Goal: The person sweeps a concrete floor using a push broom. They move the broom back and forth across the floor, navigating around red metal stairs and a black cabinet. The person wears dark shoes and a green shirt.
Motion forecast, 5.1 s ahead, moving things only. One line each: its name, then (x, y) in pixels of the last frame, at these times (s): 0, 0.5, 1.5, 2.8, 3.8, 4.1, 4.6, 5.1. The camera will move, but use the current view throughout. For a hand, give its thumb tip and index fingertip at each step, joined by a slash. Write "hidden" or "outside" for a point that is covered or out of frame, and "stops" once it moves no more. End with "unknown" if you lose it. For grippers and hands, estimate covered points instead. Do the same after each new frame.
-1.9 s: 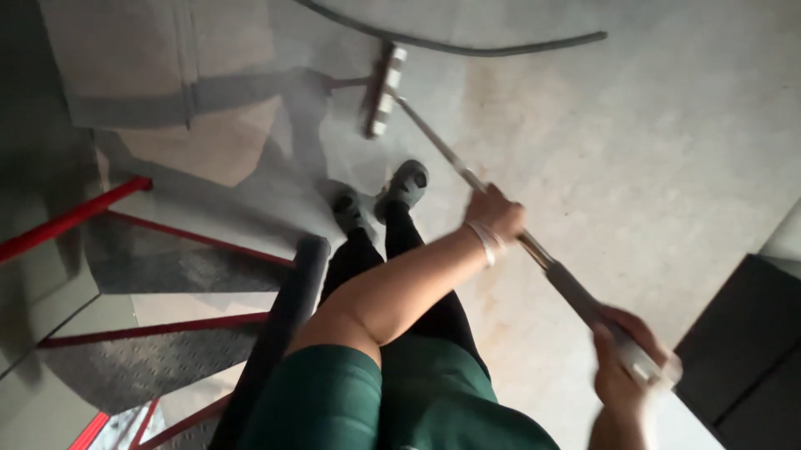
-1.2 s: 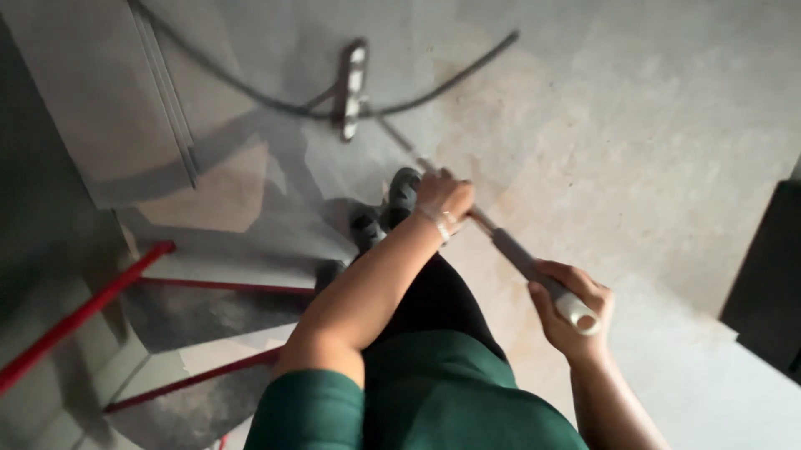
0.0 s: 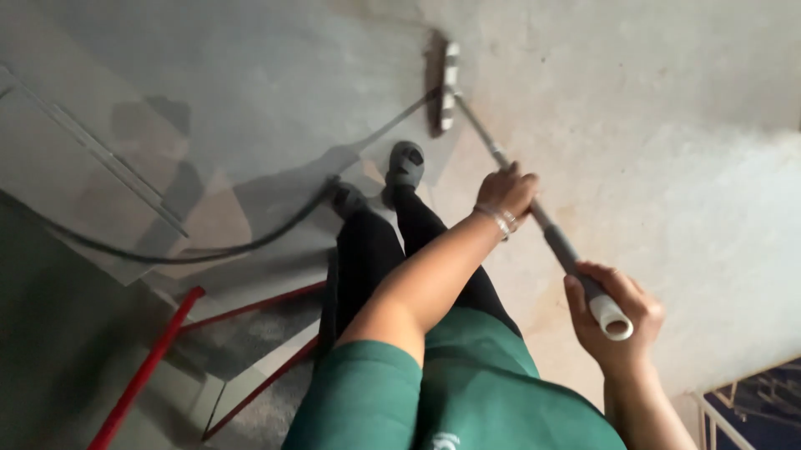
push broom with metal pole and grey grip: (503, 162) (280, 129) (159, 94) outside outside outside outside outside
left hand: (526, 199)/(527, 189) (336, 172)/(325, 154) (244, 150)/(233, 137) (502, 42)/(498, 31) outside outside outside outside
right hand: (572, 276)/(584, 263) (398, 222)/(400, 194) (250, 152)/(250, 125) (553, 23)/(571, 2) outside outside outside outside

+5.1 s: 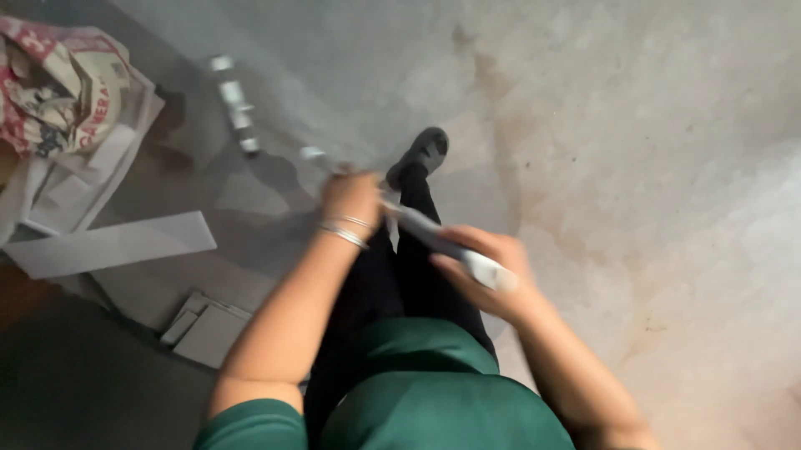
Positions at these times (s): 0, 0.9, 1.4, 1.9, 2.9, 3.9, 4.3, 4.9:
push broom with metal pole and grey grip: (325, 162) (449, 63) (547, 49) outside outside outside outside outside
left hand: (379, 191)/(376, 186) (467, 125)/(464, 124) (559, 128)/(560, 117) (425, 26)/(419, 16) (476, 9)/(471, 9) (656, 67)/(650, 62) (698, 25)/(694, 29) outside
right hand: (438, 262)/(444, 235) (566, 205)/(578, 169) (643, 162)/(654, 149) (529, 39)/(543, 14) (592, 9)/outside outside outside outside

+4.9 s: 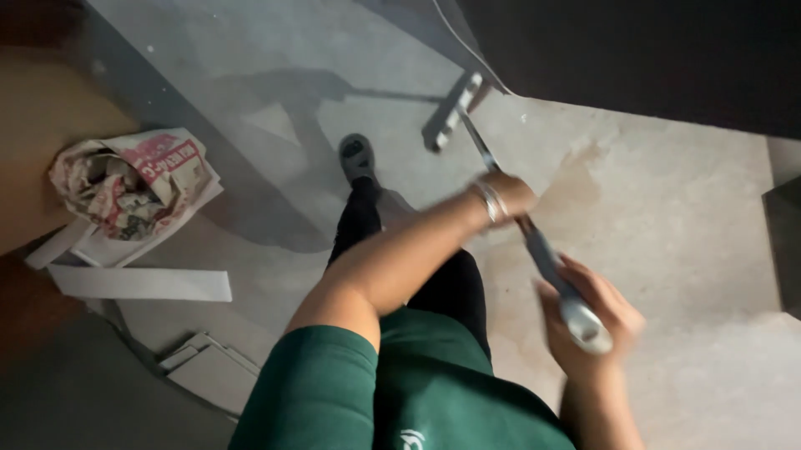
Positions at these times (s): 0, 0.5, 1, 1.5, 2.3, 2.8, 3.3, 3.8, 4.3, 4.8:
push broom with metal pole and grey grip: (491, 165) (412, 71) (416, 37) outside outside outside outside outside outside outside
left hand: (509, 217)/(510, 215) (462, 155)/(453, 150) (434, 118)/(440, 112) (496, 50)/(496, 34) outside outside outside outside outside outside
right hand: (546, 281)/(565, 265) (501, 226)/(512, 203) (411, 125)/(421, 121) (501, 26)/(520, 10) outside outside outside outside outside outside

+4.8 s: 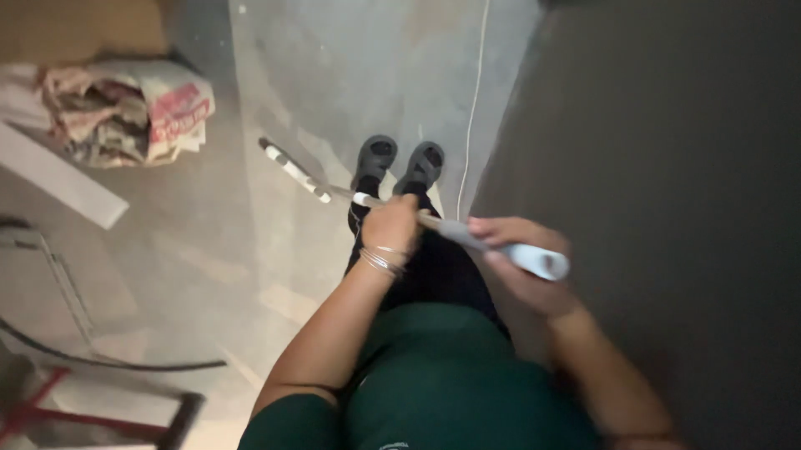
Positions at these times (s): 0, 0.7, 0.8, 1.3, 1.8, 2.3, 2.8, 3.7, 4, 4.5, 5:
push broom with metal pole and grey grip: (373, 204) (441, 181) (408, 218) (490, 90) (307, 165) (321, 72) (232, 46) outside outside (313, 10) outside
left hand: (421, 214)/(409, 211) (511, 208)/(496, 196) (457, 224)/(451, 220) (539, 111)/(526, 110) (362, 161)/(361, 170) (426, 101)/(418, 101) (324, 48)/(317, 48) outside (359, 14)/(350, 11) (413, 38)/(402, 52) (546, 60)/(527, 52)
right hand: (490, 255)/(492, 245) (579, 294)/(591, 301) (536, 253)/(530, 244) (525, 236)/(541, 238) (393, 186)/(396, 179) (392, 146)/(404, 147) (287, 40)/(290, 39) outside (356, 5)/outside (453, 40)/(454, 33) (639, 77)/(651, 85)

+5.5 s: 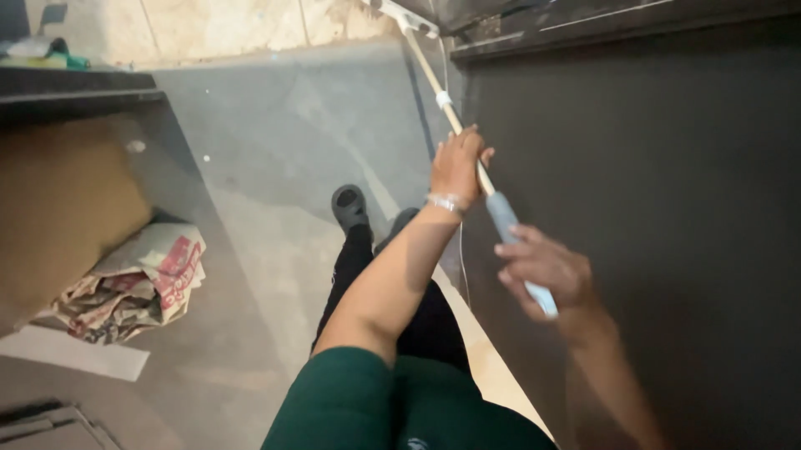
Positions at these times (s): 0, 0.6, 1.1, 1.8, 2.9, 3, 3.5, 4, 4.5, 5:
push broom with metal pole and grey grip: (452, 117) (479, 144) (502, 222) (517, 339) (465, 399) (462, 418) outside outside outside outside
left hand: (491, 149)/(480, 147) (510, 183)/(496, 180) (513, 257)/(502, 249) (508, 370)/(504, 364) (431, 407)/(431, 405) (422, 421)/(425, 419) outside outside outside outside
right hand: (509, 272)/(517, 272) (554, 310)/(565, 309) (543, 381)/(555, 378) outside outside outside outside outside outside outside

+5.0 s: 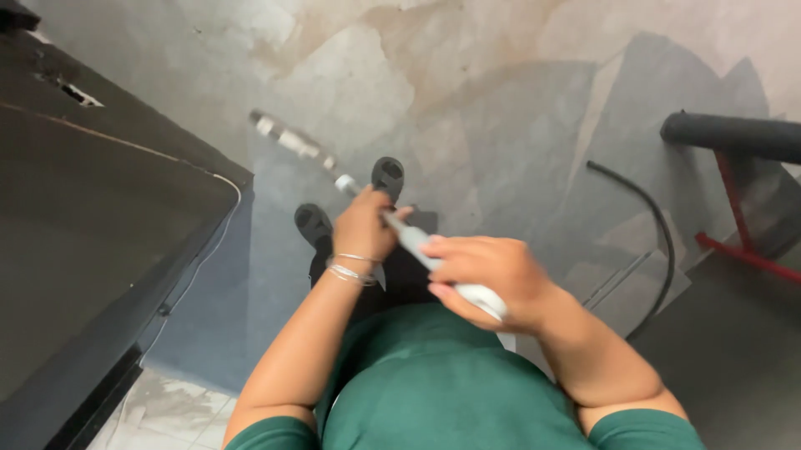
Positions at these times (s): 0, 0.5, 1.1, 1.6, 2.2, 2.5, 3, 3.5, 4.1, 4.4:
push broom with metal pole and grey grip: (354, 191) (414, 98) (379, 116) (297, 142) (266, 29) (195, 131) outside outside (126, 5) outside
left hand: (406, 212)/(387, 209) (456, 120)/(447, 127) (423, 132)/(415, 143) (366, 152)/(357, 155) (372, 58)/(364, 68) (301, 119)/(296, 125) outside outside outside outside
right hand: (442, 287)/(444, 277) (460, 208)/(465, 200) (455, 178)/(457, 164) (415, 166)/(414, 152) (290, 117)/(282, 99) (253, 108)/(254, 96) outside outside outside outside

